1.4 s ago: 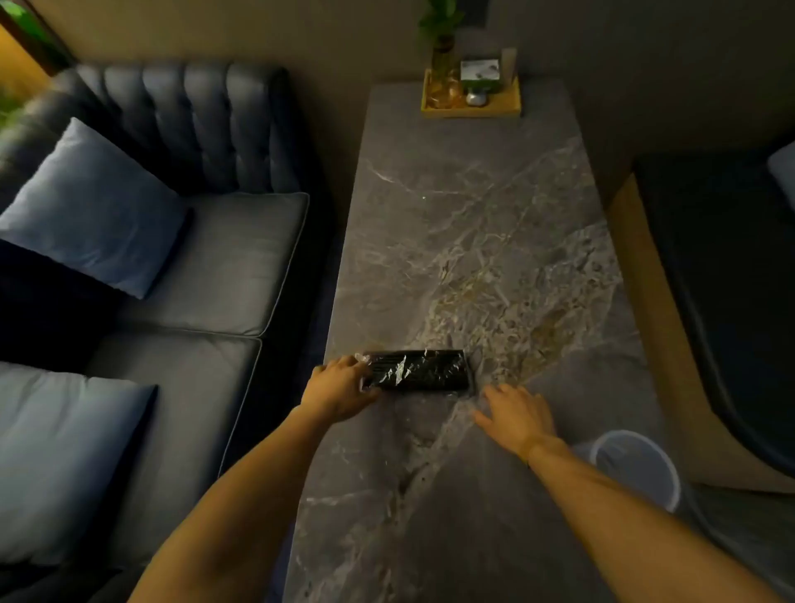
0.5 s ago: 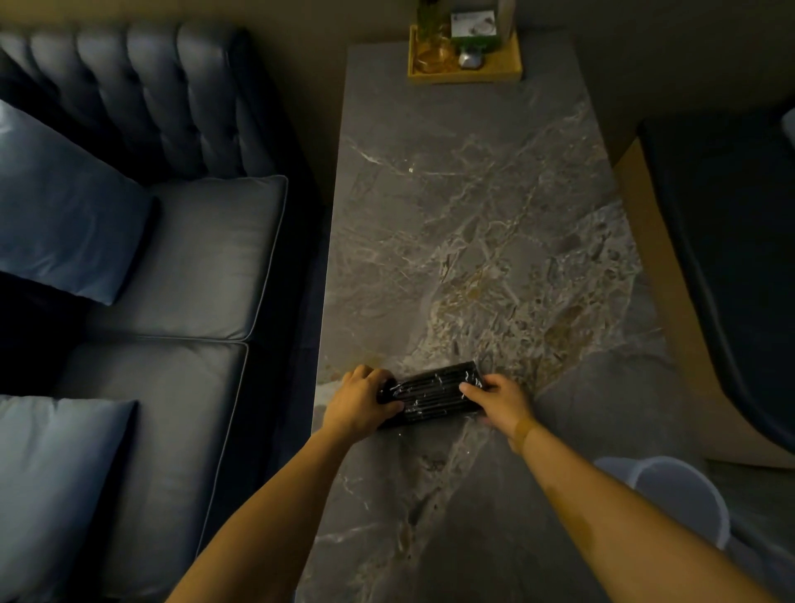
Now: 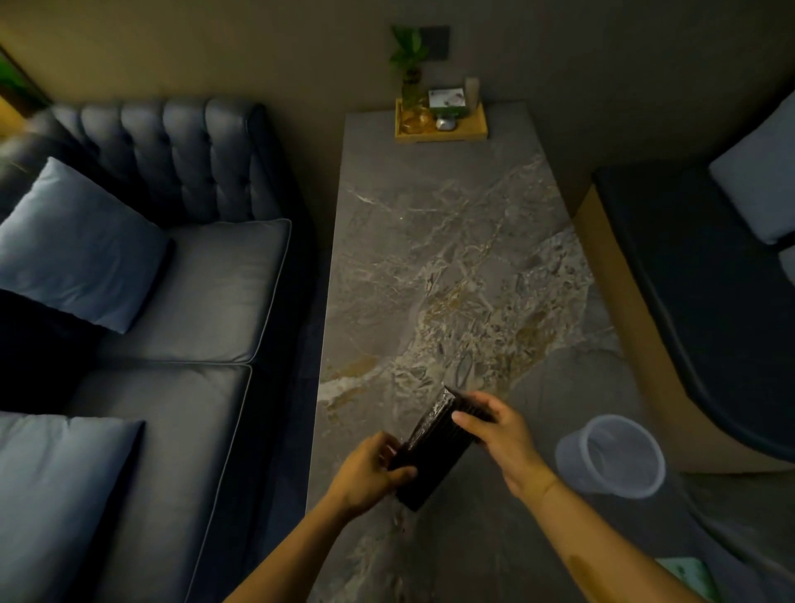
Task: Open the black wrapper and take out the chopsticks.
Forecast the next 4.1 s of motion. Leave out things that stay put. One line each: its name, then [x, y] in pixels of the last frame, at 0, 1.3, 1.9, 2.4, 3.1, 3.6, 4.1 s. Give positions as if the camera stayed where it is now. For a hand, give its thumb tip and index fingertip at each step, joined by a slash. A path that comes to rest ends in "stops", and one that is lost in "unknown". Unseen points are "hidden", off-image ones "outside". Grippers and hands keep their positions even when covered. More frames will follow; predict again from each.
bundle of black chopsticks: [436, 448] outside outside outside [478, 564] [484, 584] [471, 551]
clear plastic wrapper: [436, 444] outside outside [515, 581] [488, 557] [496, 570] [493, 537]
left hand: [415, 472]/[403, 450] [486, 575]/[492, 532] [493, 540]/[495, 520] [440, 437]/[459, 459] [464, 490]/[469, 496] [488, 504]/[487, 499] [443, 478]/[449, 486]
right hand: [453, 416]/[459, 399] [504, 531]/[494, 506] outside/[494, 517] outside/[481, 528] [482, 517]/[505, 484] [483, 483]/[491, 483] [540, 462]/[535, 468]

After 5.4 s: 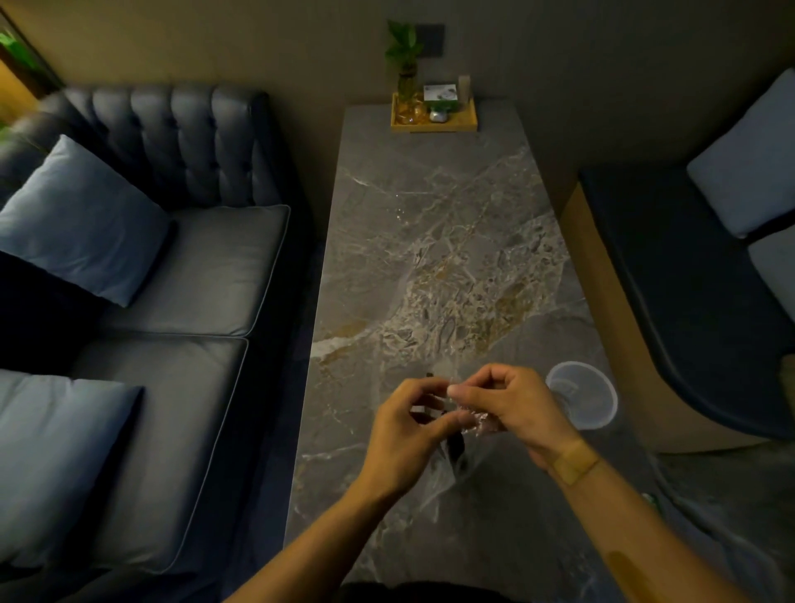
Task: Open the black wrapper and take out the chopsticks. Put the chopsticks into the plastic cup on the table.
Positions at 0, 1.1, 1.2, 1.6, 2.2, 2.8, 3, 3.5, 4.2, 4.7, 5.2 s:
bundle of black chopsticks: [453, 441] [443, 399] [441, 404] [439, 396] [461, 398] [446, 386] [441, 386] [451, 374] [469, 368] [489, 366] [520, 358]
clear plastic wrapper: [450, 445] [420, 403] [417, 402] [418, 385] [447, 378] [490, 386] [495, 386] [516, 376] [538, 366] [556, 360] [584, 348]
left hand: [468, 416]/[455, 384] [399, 358]/[406, 356] [401, 353]/[407, 347] [396, 456]/[395, 420] [375, 399]/[377, 399] [381, 377]/[384, 376] [386, 378]/[389, 375] [415, 349]/[422, 337] [453, 321]/[474, 312] [488, 304]/[517, 295] [550, 277]/[579, 275]
right hand: [448, 390]/[458, 393] [440, 383]/[446, 370] [438, 380]/[443, 374] [437, 342]/[442, 341] [539, 342]/[542, 342] [622, 364]/[616, 363] [624, 358]/[616, 355] [633, 362]/[624, 362] [639, 364]/[626, 362] [649, 367]/[645, 368] [659, 381]/[660, 384]

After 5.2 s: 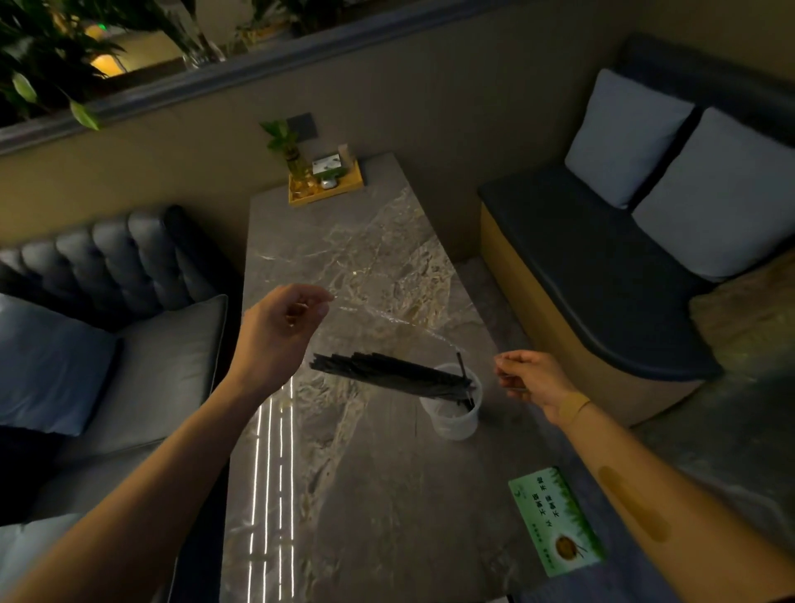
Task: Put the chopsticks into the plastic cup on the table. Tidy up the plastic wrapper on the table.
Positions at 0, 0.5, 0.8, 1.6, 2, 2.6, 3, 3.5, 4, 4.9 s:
bundle of black chopsticks: [394, 375] [409, 368] [412, 375] [437, 385] [441, 391] stops
clear plastic wrapper: [397, 353] [412, 339] [415, 335] [423, 322] [441, 321] [413, 304] [337, 310] [250, 427] [306, 522] [324, 507]
left hand: [325, 306]/[335, 299] [362, 274]/[371, 267] [370, 262]/[377, 252] [401, 238]/[409, 229] [431, 235]/[442, 226] [397, 207]/[408, 193] [261, 227]/[265, 214] [150, 435]/[152, 431] [225, 541]/[225, 542] [308, 467]/[303, 452]
right hand: [497, 361]/[495, 363] [495, 373]/[496, 375] [487, 378]/[486, 381] [492, 380]/[492, 382] [502, 380]/[505, 382] [478, 364]/[476, 366] [447, 345]/[444, 348] [332, 361]/[335, 346] [366, 453]/[364, 450] [431, 478]/[443, 460]

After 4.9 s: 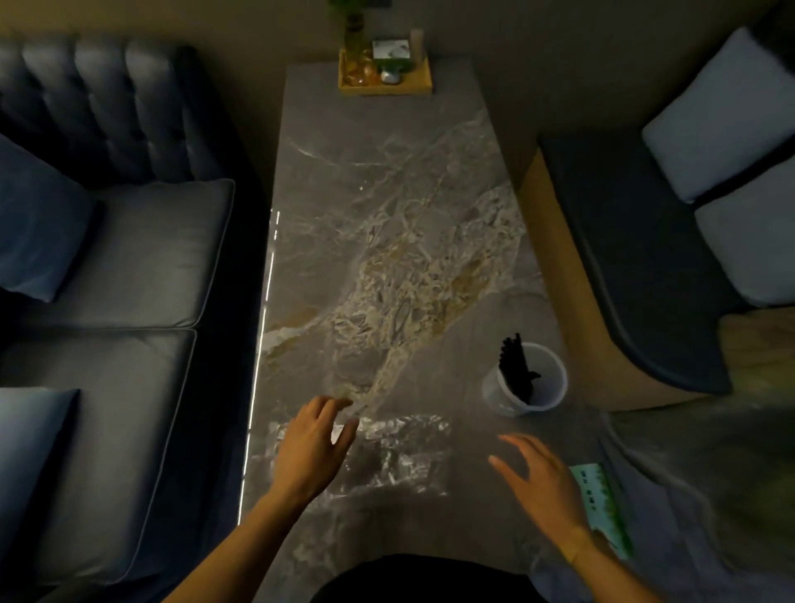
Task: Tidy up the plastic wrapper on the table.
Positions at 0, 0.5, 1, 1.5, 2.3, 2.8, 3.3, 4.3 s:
left hand: [362, 421]/[354, 402] [496, 405]/[481, 356] [547, 376]/[525, 322] [575, 371]/[548, 326] [576, 376]/[557, 329] [557, 379]/[539, 327] [542, 409]/[497, 351] [355, 467]/[351, 450]
right hand: [495, 460]/[503, 441] [550, 417]/[563, 381] [504, 395]/[507, 333] [515, 371]/[508, 340] [513, 376]/[513, 345] [508, 378]/[506, 341] [502, 406]/[516, 344] [502, 486]/[511, 458]

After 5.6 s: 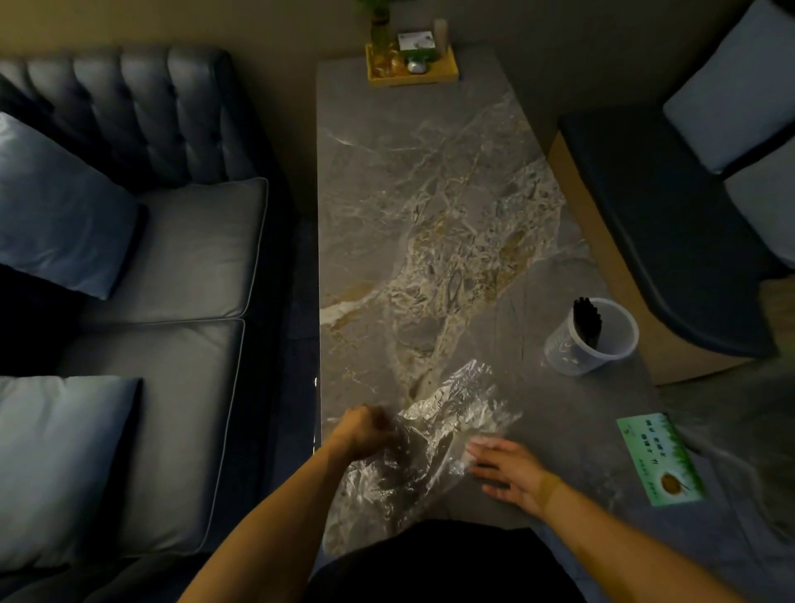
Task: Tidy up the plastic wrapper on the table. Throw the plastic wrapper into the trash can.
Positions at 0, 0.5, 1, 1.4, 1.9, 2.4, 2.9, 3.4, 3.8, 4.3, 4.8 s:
clear plastic wrapper: [420, 454] [477, 413] [599, 479] outside outside outside outside outside outside outside outside
left hand: [398, 435]/[390, 434] [425, 415]/[421, 403] [559, 443]/[559, 448] [766, 599]/outside outside outside outside outside outside outside outside
right hand: [467, 447]/[468, 444] [522, 417]/[523, 411] [659, 496]/[662, 489] outside outside outside outside outside outside unknown

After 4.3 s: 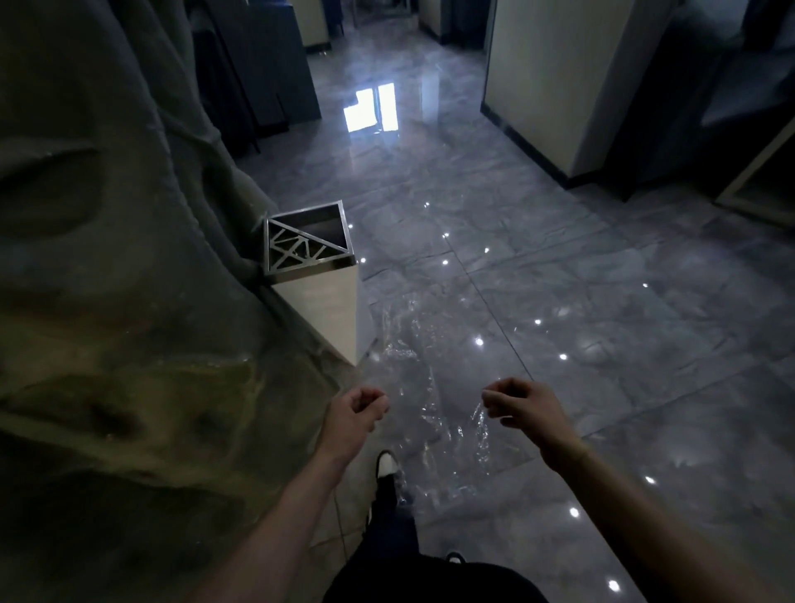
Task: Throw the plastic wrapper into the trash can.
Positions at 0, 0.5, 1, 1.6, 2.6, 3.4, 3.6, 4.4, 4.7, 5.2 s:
clear plastic wrapper: [432, 400] [410, 293] [398, 235] [424, 170] [328, 161] [326, 177] [335, 179] [327, 190] [331, 195] [335, 202]
left hand: [385, 402]/[386, 398] [370, 295]/[372, 293] [368, 239]/[369, 240] [398, 180]/[398, 176] [316, 181]/[316, 179] [322, 196]/[321, 189] [340, 199]/[340, 197] [338, 216]/[339, 217] [345, 204]/[330, 216] [339, 208]/[333, 214]
right hand: [484, 394]/[483, 395] [448, 286]/[447, 288] [433, 225]/[432, 226] [451, 159]/[450, 160] [343, 144]/[342, 146] [320, 159]/[314, 164] [327, 166]/[324, 164] [324, 165]/[310, 171] [324, 177]/[320, 184] [331, 191]/[325, 200]

